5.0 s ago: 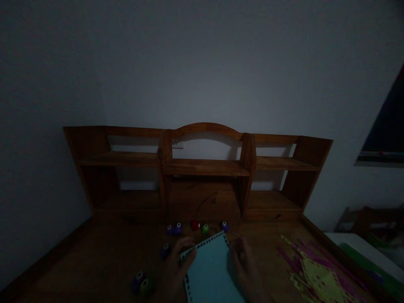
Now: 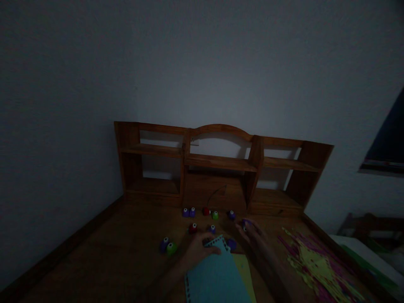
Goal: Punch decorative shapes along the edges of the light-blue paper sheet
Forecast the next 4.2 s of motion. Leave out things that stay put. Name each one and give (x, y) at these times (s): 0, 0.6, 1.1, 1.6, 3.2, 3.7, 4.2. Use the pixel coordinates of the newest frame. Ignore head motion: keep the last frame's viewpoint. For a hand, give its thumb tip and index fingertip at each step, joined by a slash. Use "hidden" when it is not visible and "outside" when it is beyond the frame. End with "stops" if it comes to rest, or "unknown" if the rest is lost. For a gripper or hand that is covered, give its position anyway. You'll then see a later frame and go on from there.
light-blue paper sheet: (216, 276) (216, 280) (213, 296) (214, 301) stops
purple craft punch: (244, 225) (239, 236) (234, 243) (228, 250) (229, 254) stops
left hand: (221, 252)/(218, 246) (218, 243)/(216, 242) (221, 256)/(218, 258) (220, 257)/(217, 259) (219, 252)/(217, 256) (218, 251)/(218, 251) (220, 252)/(219, 254)
right hand: (248, 227)/(246, 223) (235, 233)/(232, 236) (227, 241)/(224, 248) (228, 240)/(225, 250) (224, 261)/(223, 263) (224, 270)/(225, 264) (223, 269)/(224, 264)

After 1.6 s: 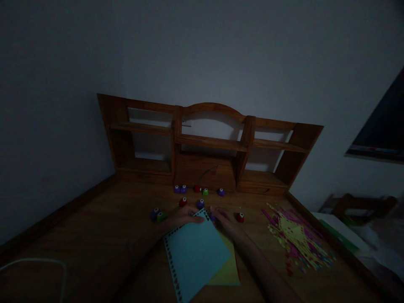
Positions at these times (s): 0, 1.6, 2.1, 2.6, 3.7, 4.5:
right hand: (213, 209)/(211, 218) (208, 224)/(207, 228) (208, 232)/(209, 229) stops

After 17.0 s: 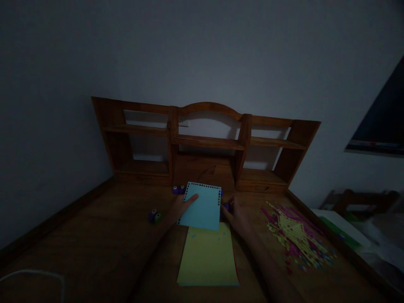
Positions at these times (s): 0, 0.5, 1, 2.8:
light-blue paper sheet: (201, 206) (201, 206) (200, 203) (194, 198)
left hand: (197, 196)/(196, 197) (197, 195)/(196, 197) (195, 194)/(193, 196) (188, 191)/(188, 195)
right hand: (223, 207)/(226, 202) (222, 211)/(219, 210) (221, 210)/(219, 208) (204, 221)/(203, 216)

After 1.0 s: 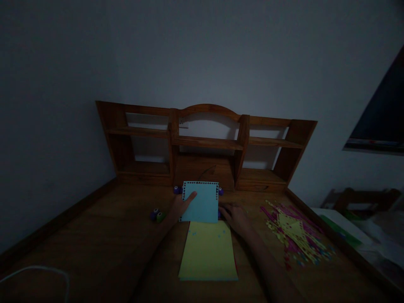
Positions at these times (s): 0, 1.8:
right hand: (221, 208)/(219, 207) (204, 220)/(203, 215)

